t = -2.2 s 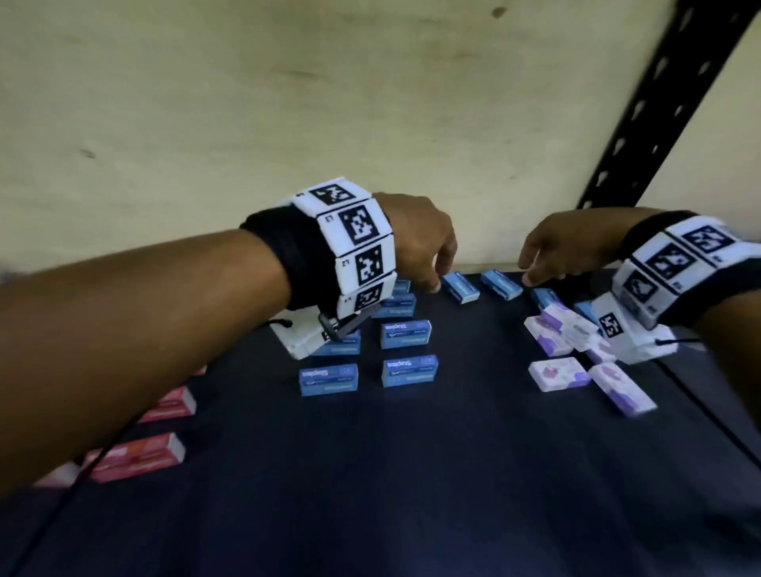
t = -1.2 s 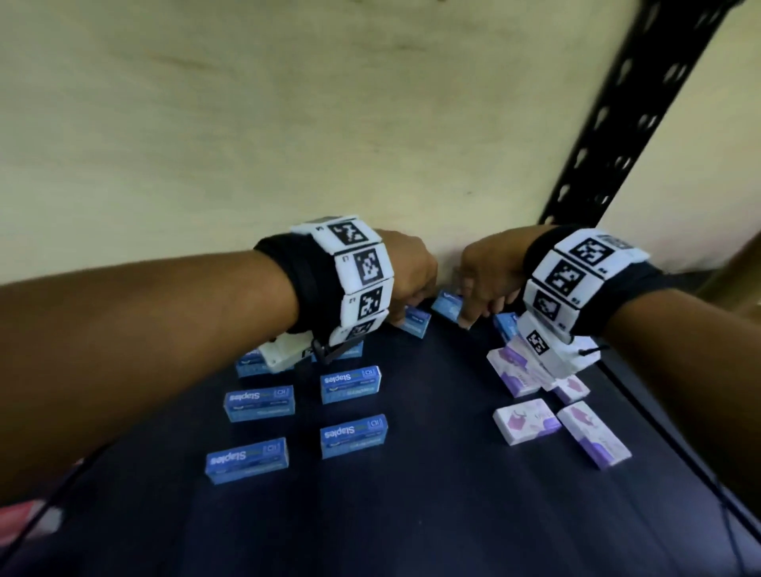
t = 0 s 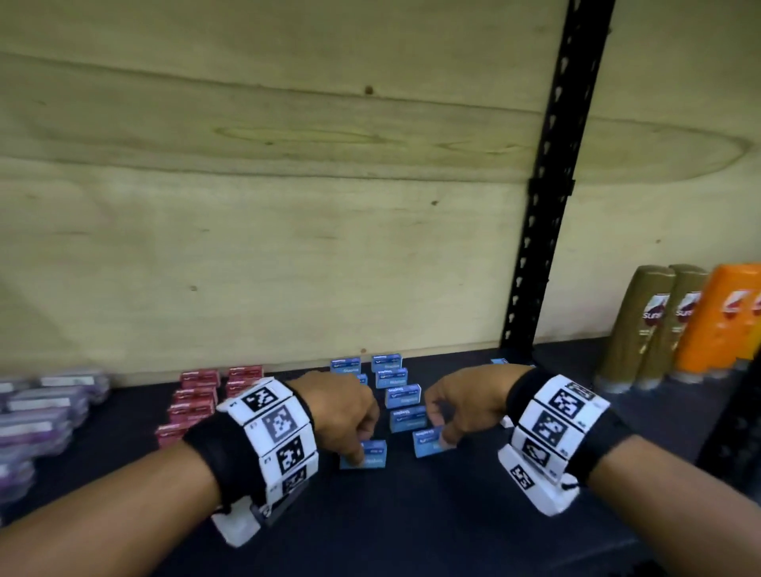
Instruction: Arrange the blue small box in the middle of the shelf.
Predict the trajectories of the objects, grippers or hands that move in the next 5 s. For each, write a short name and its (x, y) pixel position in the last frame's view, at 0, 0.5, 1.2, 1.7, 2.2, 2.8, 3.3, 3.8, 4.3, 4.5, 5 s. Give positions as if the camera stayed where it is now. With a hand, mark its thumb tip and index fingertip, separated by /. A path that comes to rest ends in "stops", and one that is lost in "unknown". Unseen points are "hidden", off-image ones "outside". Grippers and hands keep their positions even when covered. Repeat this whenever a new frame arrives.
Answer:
small blue staples box: (432, 441) (422, 447) (416, 443) stops
small blue staples box: (499, 362) (499, 362) (499, 362) (499, 362) (499, 362) (499, 362) (503, 366) (449, 343) (395, 417) (380, 469) (360, 505)
small blue staples box: (536, 373) (536, 373) (536, 373) (536, 373) (536, 373) (536, 373) (536, 375) (537, 348) (472, 417) (457, 462) (437, 486)
left hand: (367, 455)/(366, 436) (368, 473)/(359, 443) (361, 456)/(351, 441) (368, 460)/(349, 435) (421, 372)/(417, 367) (480, 358)/(501, 348) (490, 364)/(499, 357) (441, 345)/(441, 332) (380, 423)/(386, 399) (358, 477)/(367, 448) (344, 525)/(343, 486)
right hand: (441, 443)/(438, 426) (440, 460)/(435, 428) (434, 444)/(431, 430) (457, 446)/(454, 425) (559, 363)/(538, 358) (561, 390)/(530, 367) (557, 388)/(531, 365) (547, 371)/(531, 337) (495, 443)/(454, 400) (481, 485)/(432, 450) (464, 486)/(404, 477)

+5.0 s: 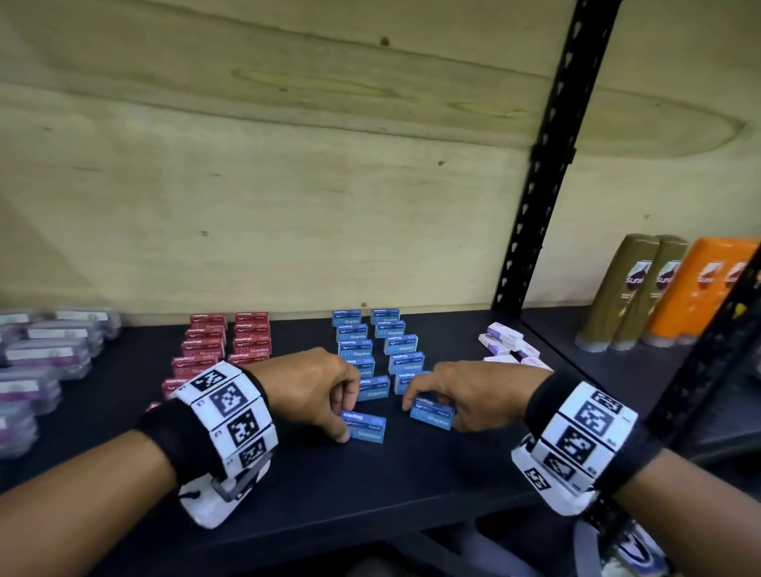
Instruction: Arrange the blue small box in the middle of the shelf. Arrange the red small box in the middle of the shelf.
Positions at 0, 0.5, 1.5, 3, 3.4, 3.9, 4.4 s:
small blue staples box: (364, 426) (363, 426) (377, 419) (375, 412) stops
small white and purple box: (504, 333) (504, 333) (504, 333) (504, 333) (503, 332) (517, 311) (526, 327)
left hand: (350, 440)/(350, 410) (355, 433)/(349, 416) (370, 422)/(358, 410) (421, 364)/(401, 355) (449, 328)/(434, 320) (459, 324)/(446, 317) (498, 329)/(511, 322)
right hand: (456, 414)/(403, 406) (439, 427)/(442, 407) (442, 413)/(433, 402) (505, 374)/(500, 364) (508, 336)/(518, 327) (520, 321)/(536, 325) (535, 336)/(537, 332)

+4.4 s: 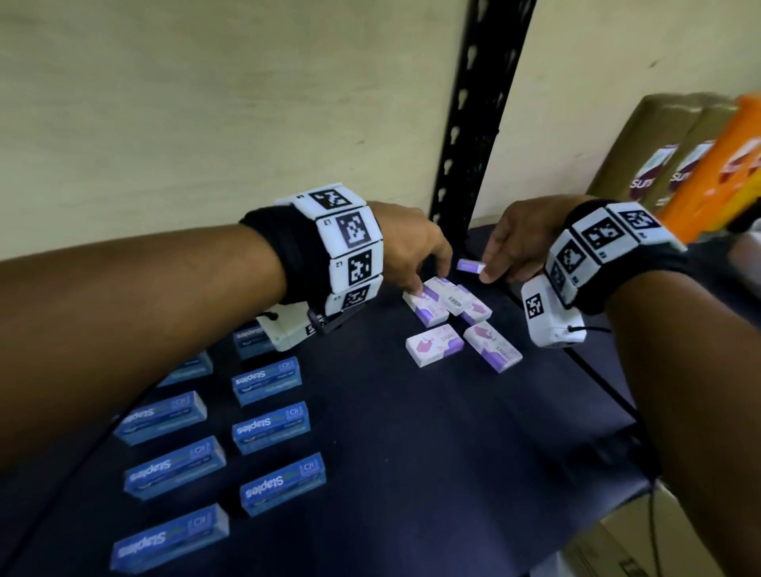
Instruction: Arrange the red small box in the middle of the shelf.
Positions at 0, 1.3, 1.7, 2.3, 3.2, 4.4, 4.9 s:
small white and purple box: (472, 267) (429, 250) (397, 248) (395, 248) (402, 244) stops
small white and purple box: (444, 292) (344, 258) (344, 257) (344, 257) (351, 257) hidden hidden
small white and purple box: (426, 307) (426, 307) (426, 307) (426, 307) (426, 307) (405, 308) (374, 296)
small white and purple box: (471, 306) (471, 306) (471, 306) (471, 306) (471, 306) (461, 293) (457, 293)
left hand: (428, 284)/(450, 266) (335, 242)/(331, 239) unknown
right hand: (484, 282)/(487, 273) (438, 247)/(437, 242) (404, 245)/(400, 239) (403, 249)/(400, 241) (425, 243)/(417, 235) (470, 307)/(470, 291) (465, 297)/(450, 281)

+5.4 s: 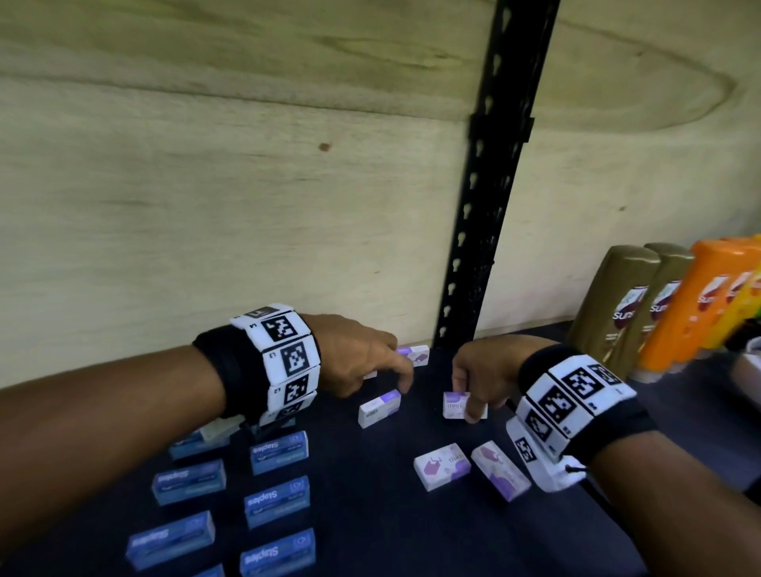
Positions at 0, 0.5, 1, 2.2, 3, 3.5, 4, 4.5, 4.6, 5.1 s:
small white and purple box: (379, 408) (367, 410) (360, 401) (366, 392) hidden hidden hidden hidden hidden hidden
small white and purple box: (461, 406) (444, 384) (430, 379) stops
small white and purple box: (442, 466) (442, 466) (442, 466) (442, 466) (442, 465) (423, 455) (418, 455) (398, 459) (398, 460) (381, 444)
small white and purple box: (501, 470) (501, 470) (501, 470) (501, 470) (500, 471) (499, 450) (499, 424) (492, 401) (492, 401) (456, 403)
left hand: (358, 374)/(404, 388) (367, 411)/(371, 402) (351, 395)/(337, 380) (360, 405)/(346, 374) (444, 475)/(406, 438) (409, 472)/(395, 432) (409, 469)/(420, 427) (390, 445)/(447, 441) (385, 445)/(441, 449) (367, 441)/(367, 422)
right hand: (468, 415)/(461, 394) (451, 383)/(447, 371) (436, 378)/(435, 367) (437, 384)/(434, 360) (486, 485)/(518, 456) (495, 459)/(479, 434) (481, 418)/(471, 404) (485, 418)/(484, 404) (494, 415)/(486, 402) (463, 408)/(457, 398)

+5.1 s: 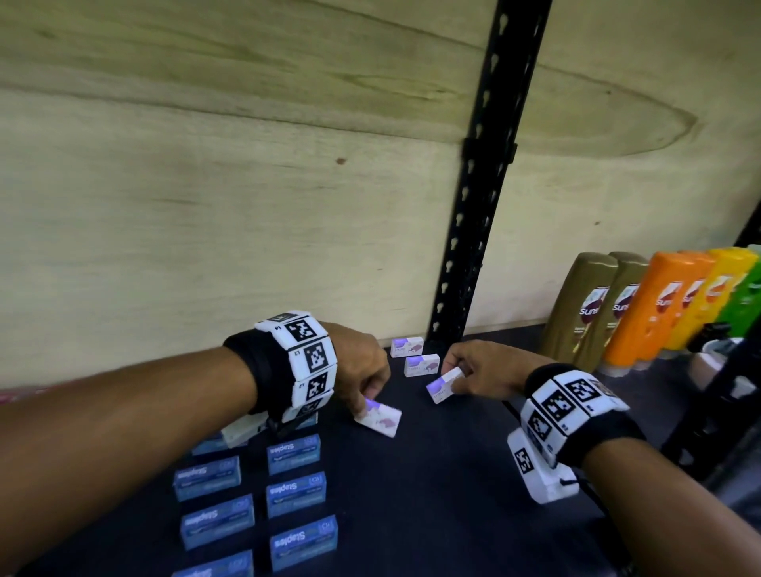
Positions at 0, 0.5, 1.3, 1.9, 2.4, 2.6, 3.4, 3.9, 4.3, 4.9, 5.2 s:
small blue staples box: hidden hidden (282, 405) (282, 405) (282, 405) (282, 405) (282, 405) (284, 407) (286, 401) (287, 377) (290, 387)
small white and purple box: (379, 418) (385, 396) stops
left hand: (368, 410)/(369, 395) (378, 398)/(367, 384) (351, 366)/(340, 352) (229, 382)/(237, 376) (236, 388)/(244, 382) (239, 388)/(248, 381) (263, 383)/(272, 379) (271, 409)/(281, 391) (270, 406)/(275, 392) (276, 371)/(275, 373) (246, 362)/(250, 363)
right hand: (451, 388)/(446, 379) (441, 389)/(436, 376) (435, 377)/(433, 366) (312, 371)/(297, 381) (315, 376)/(289, 395) (313, 393)/(298, 396) (294, 392)/(312, 394) (307, 391)/(311, 394) (315, 385)/(316, 389) (296, 381)/(296, 374) (299, 384)/(301, 376)

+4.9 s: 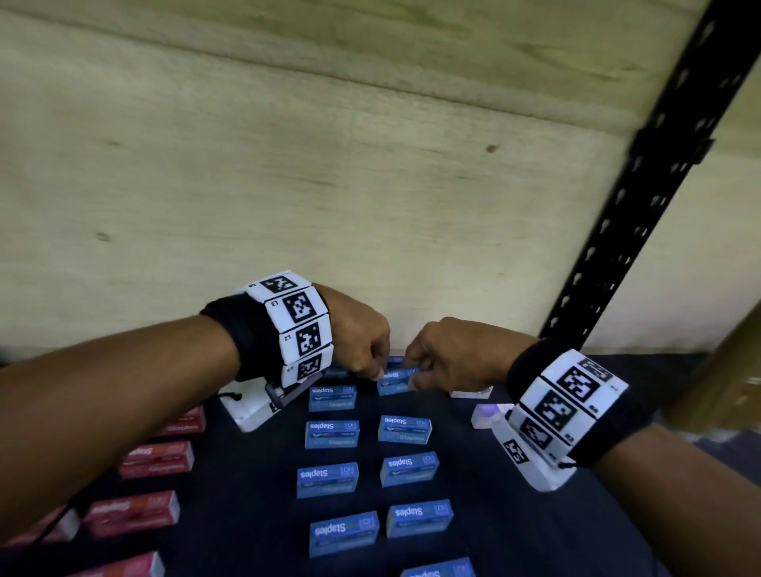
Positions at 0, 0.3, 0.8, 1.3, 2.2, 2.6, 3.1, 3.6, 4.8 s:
small blue staples box: (397, 381) (397, 390) (395, 397) (395, 397) (395, 397) (395, 397) (395, 397) (395, 397) hidden
left hand: (389, 373)/(381, 372) (362, 359)/(360, 359) (317, 358)/(316, 349) (158, 426)/(174, 398) outside outside outside outside outside
right hand: (407, 386)/(403, 377) (408, 390)/(406, 379) (407, 389)/(407, 370) (299, 422)/(314, 387) outside outside outside outside outside

